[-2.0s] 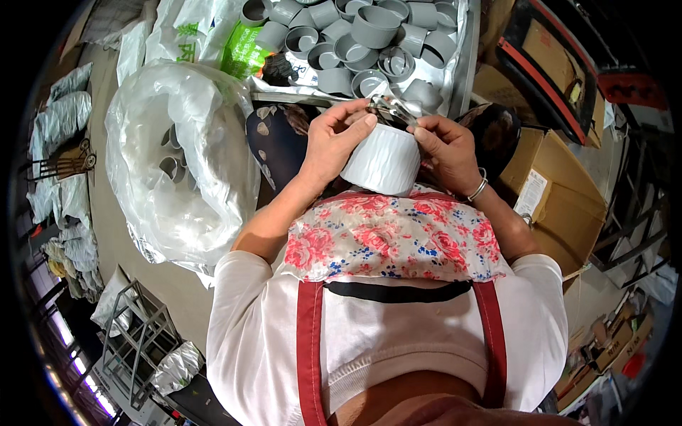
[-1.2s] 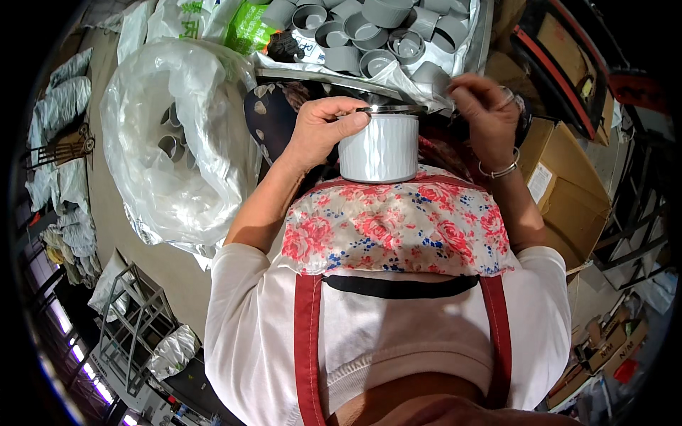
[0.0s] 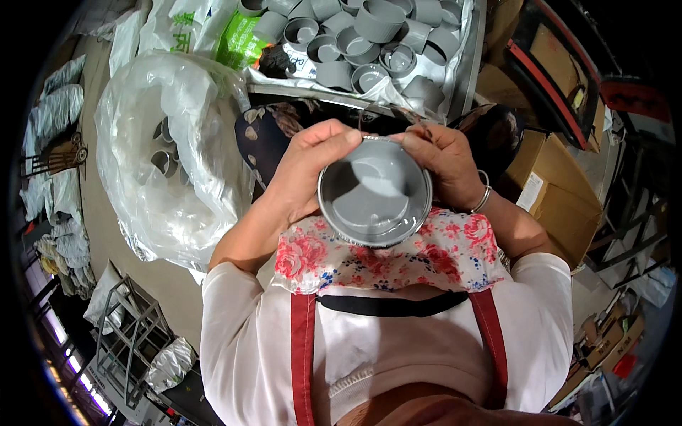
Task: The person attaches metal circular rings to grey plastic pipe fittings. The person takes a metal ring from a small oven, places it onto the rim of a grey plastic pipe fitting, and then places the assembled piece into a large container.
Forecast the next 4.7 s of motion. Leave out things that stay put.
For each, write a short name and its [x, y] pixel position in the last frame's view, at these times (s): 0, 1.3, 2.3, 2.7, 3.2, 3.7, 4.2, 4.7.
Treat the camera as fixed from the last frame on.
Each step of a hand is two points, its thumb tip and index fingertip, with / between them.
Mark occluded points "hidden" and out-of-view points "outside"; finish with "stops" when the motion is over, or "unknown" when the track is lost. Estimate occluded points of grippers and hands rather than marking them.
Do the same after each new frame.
grey plastic pipe fitting: [375, 192] [368, 198] [163, 124] hidden hidden hidden hidden hidden
grey plastic pipe fitting: [379, 20] [379, 20] [333, 62] [127, 161] [369, 147] [368, 145] [371, 144] [384, 143]
bunch of shiny metal rings: [392, 119] [381, 92] [435, 64] [424, 74] [373, 102] [397, 94] [396, 98] [436, 97]
shiny metal ring: [375, 193] [368, 199] [156, 113] hidden hidden hidden hidden hidden
shiny metal ring: hidden hidden hidden hidden hidden [364, 118] [372, 124] [385, 142]
left hand: [355, 134]/[355, 145] [344, 121]/[349, 119] [324, 77]/[330, 69] [141, 155]/[139, 153] [364, 123]/[362, 95] [359, 129]/[360, 112] [350, 120]/[357, 117] [357, 117]/[371, 109]
right hand: [407, 138]/[396, 147] [386, 116]/[380, 126] [444, 84]/[448, 83] [425, 90]/[428, 89] [403, 122]/[391, 117] [395, 127]/[385, 122] [396, 139]/[390, 135] [416, 122]/[411, 112]

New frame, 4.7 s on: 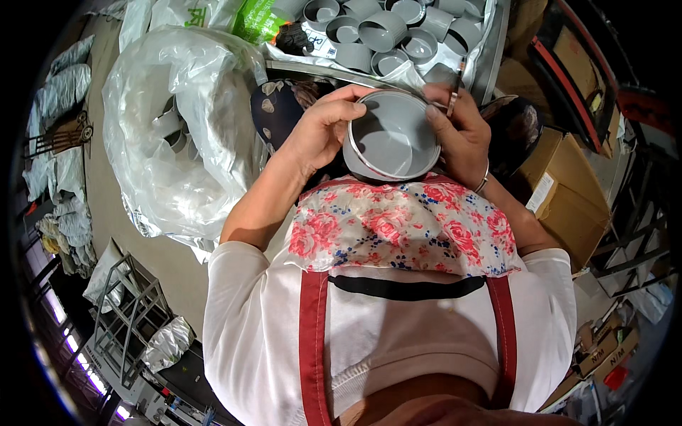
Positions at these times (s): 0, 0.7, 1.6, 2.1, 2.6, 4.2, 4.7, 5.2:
grey plastic pipe fitting: [392, 135] [375, 156] hidden hidden hidden hidden hidden hidden
grey plastic pipe fitting: [382, 31] [382, 31] [392, 40] [395, 147] [395, 144] [319, 139] hidden hidden
bunch of shiny metal rings: [456, 87] [386, 90] [391, 108] [394, 117] [399, 119] [319, 149] hidden hidden
shiny metal ring: [393, 134] [375, 156] hidden hidden hidden hidden hidden hidden
left hand: [362, 104]/[379, 95] [356, 113]/[340, 120] [272, 81]/[280, 79] [375, 131]/[383, 117] [364, 100]/[382, 105] [254, 104]/[275, 81] [214, 66]/[209, 56] [329, 50]/[331, 49]
right hand: [431, 114]/[426, 101] [393, 112]/[390, 117] [401, 61]/[405, 59] [420, 125]/[409, 122] [431, 125]/[420, 124] [485, 52]/[470, 49] unknown

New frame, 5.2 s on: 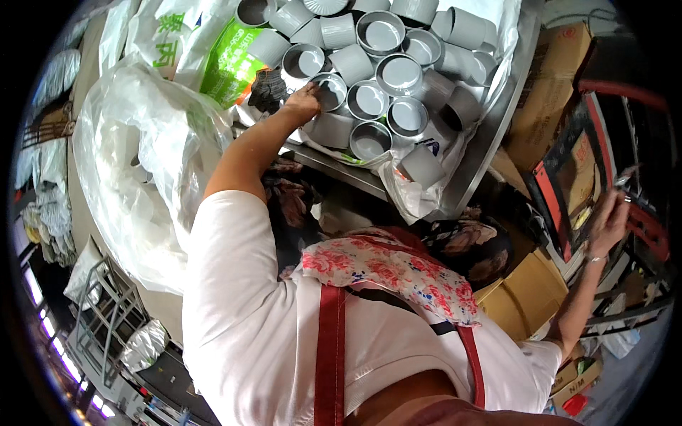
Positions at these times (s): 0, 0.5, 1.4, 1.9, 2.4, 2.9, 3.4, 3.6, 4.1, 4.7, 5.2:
grey plastic pipe fitting: [327, 92] [352, 197] [341, 305] [347, 293] [349, 283] [343, 297] [235, 261] [126, 241] hidden hidden hidden
grey plastic pipe fitting: [370, 140] [370, 140] [370, 140] [370, 140] [370, 140] [370, 140] [370, 140] [370, 140] [375, 142] [352, 298] [350, 279]
bunch of shiny metal rings: [624, 177] [442, 150] [366, 235] [367, 229] [371, 230] [381, 241] hidden hidden hidden [361, 243] [354, 240]
shiny metal ring: hidden hidden [344, 275] [348, 268] [352, 261] [343, 295] [232, 259] [120, 235] hidden hidden hidden
left hand: [309, 108]/[312, 104] [331, 185]/[332, 185] [334, 301]/[338, 285] [324, 281]/[326, 280] [320, 273]/[333, 259] [322, 283]/[329, 268] [179, 287]/[165, 265] [123, 295]/[117, 284] [209, 237]/[220, 236] [349, 294]/[359, 270] [328, 272]/[332, 266]
right hand: [611, 193]/[614, 185] [447, 210]/[442, 199] [373, 310]/[368, 292] [374, 292]/[376, 289] [381, 285]/[383, 277] [373, 298]/[366, 285] [415, 203]/[403, 211] [367, 150]/[367, 144] [397, 148]/[396, 147] [379, 295]/[377, 282] [373, 277]/[378, 275]

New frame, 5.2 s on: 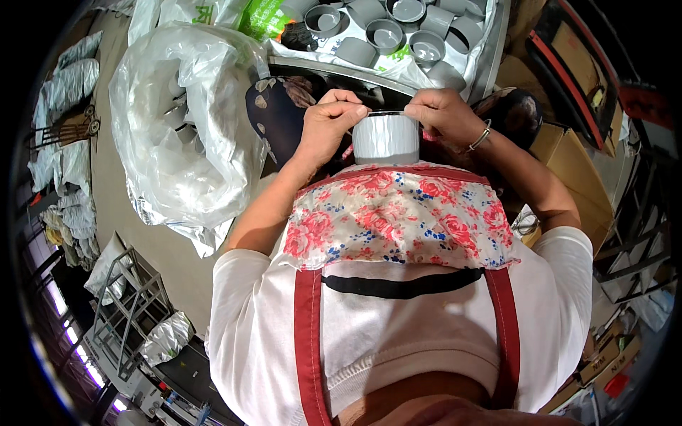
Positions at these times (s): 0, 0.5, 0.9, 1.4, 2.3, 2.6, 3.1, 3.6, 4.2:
grey plastic pipe fitting: [386, 137] [382, 127] [380, 160] [172, 90] hidden hidden hidden hidden hidden
grey plastic pipe fitting: [385, 36] [385, 36] [385, 36] [385, 36] [377, 44] [375, 44] [387, 41] [406, 30] [416, 111]
bunch of shiny metal rings: [386, 113] [384, 114] [380, 161] [170, 81] hidden hidden hidden hidden hidden
bunch of thin metal rings: hidden hidden hidden hidden hidden [584, 42] [582, 56] stops
bunch of shiny metal rings: hidden hidden hidden hidden hidden hidden hidden [614, 36] [448, 74]
left hand: [362, 114]/[367, 110] [350, 99]/[370, 103] [363, 102]/[350, 116] [138, 132]/[134, 125] [382, 66]/[372, 53] [380, 59]/[377, 60] [385, 46]/[386, 44] [399, 34]/[396, 34] [419, 87]/[418, 74]
right hand: [409, 112]/[414, 118] [424, 103]/[417, 104] [402, 108]/[408, 121] [571, 22]/[567, 20] unknown

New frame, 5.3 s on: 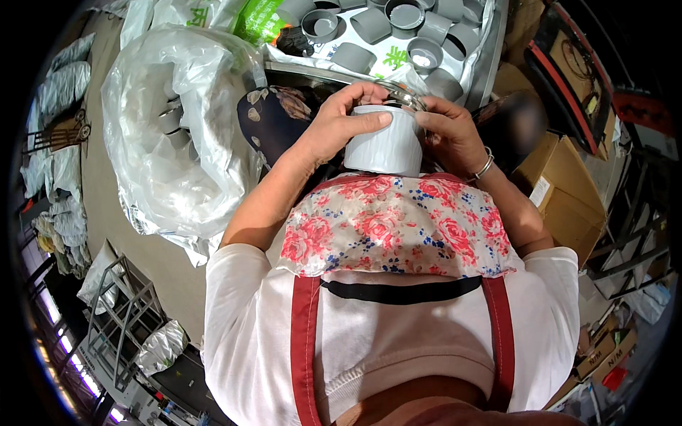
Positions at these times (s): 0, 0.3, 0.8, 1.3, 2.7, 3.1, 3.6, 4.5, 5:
grey plastic pipe fitting: [384, 141] [384, 143] [394, 150] [389, 152] [198, 133] [187, 132] stops
grey plastic pipe fitting: [424, 54] [424, 54] [424, 54] [424, 54] [424, 54] [434, 59] [385, 107] [372, 127] [373, 127]
bunch of shiny metal rings: [401, 96] [395, 98] [475, 101] [417, 107] [475, 22] [449, 65] [413, 60] [409, 79] [424, 81]
shiny metal ring: hidden hidden [405, 122] [394, 127] [197, 124] hidden hidden hidden hidden
shiny metal ring: hidden hidden hidden hidden hidden hidden hidden [371, 103] [373, 122]
left hand: [386, 118]/[387, 98] [378, 116]/[380, 97] [385, 137]/[391, 124] [368, 128]/[374, 120] [151, 140]/[156, 129] [195, 119]/[197, 108] [400, 93]/[399, 52] [347, 101]/[347, 101] [349, 93]/[362, 92]
right hand: [422, 112]/[411, 103] [420, 104]/[409, 111] [460, 105]/[455, 101] [422, 126]/[425, 131] [461, 30]/[448, 38] [422, 74]/[431, 74] [416, 92]/[416, 94] [396, 104]/[396, 108] [402, 92]/[391, 96]

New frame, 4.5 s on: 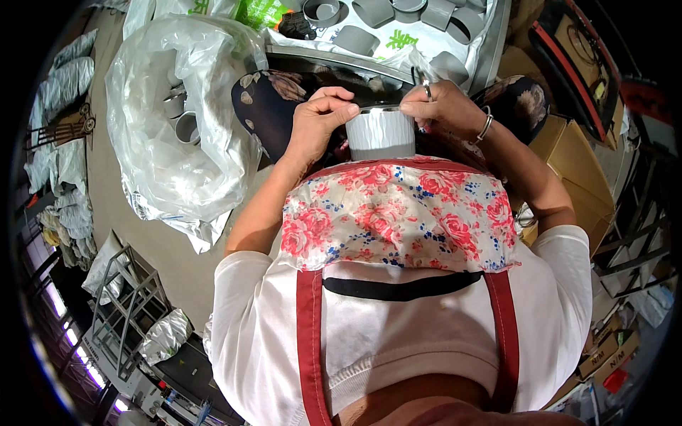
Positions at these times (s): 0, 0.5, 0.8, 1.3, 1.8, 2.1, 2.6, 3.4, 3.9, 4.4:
grey plastic pipe fitting: [380, 132] [382, 133] [376, 146] [167, 116] stops
grey plastic pipe fitting: [449, 68] [449, 68] [449, 68] [467, 88] [397, 134] [393, 145] [395, 152] [381, 141] [390, 161] [380, 137]
bunch of shiny metal rings: [421, 83] [438, 88] [427, 80] [426, 82] [425, 83] [412, 94] [408, 94] [418, 108] [407, 107] [419, 115]
shiny metal ring: [379, 108] [382, 131] [379, 141] hidden hidden hidden hidden hidden hidden hidden
shiny metal ring: hidden hidden hidden hidden hidden hidden [395, 121] [381, 117] [388, 160] [382, 123]
left hand: [354, 106]/[354, 106] [356, 99]/[370, 97] [354, 101]/[360, 96] [166, 146]/[167, 130] [413, 107]/[411, 64] [401, 115]/[393, 90] [386, 131]/[391, 117] [357, 116]/[366, 109] [368, 115]/[369, 124] [349, 88]/[362, 88]
right hand: [407, 110]/[407, 113] [414, 99]/[401, 102] [416, 90]/[403, 102] [453, 78]/[464, 76] [429, 115]/[428, 111] [439, 89]/[414, 110] [417, 115]/[404, 114] [418, 130]/[420, 132] [410, 118]/[400, 117] [421, 156]/[418, 146]

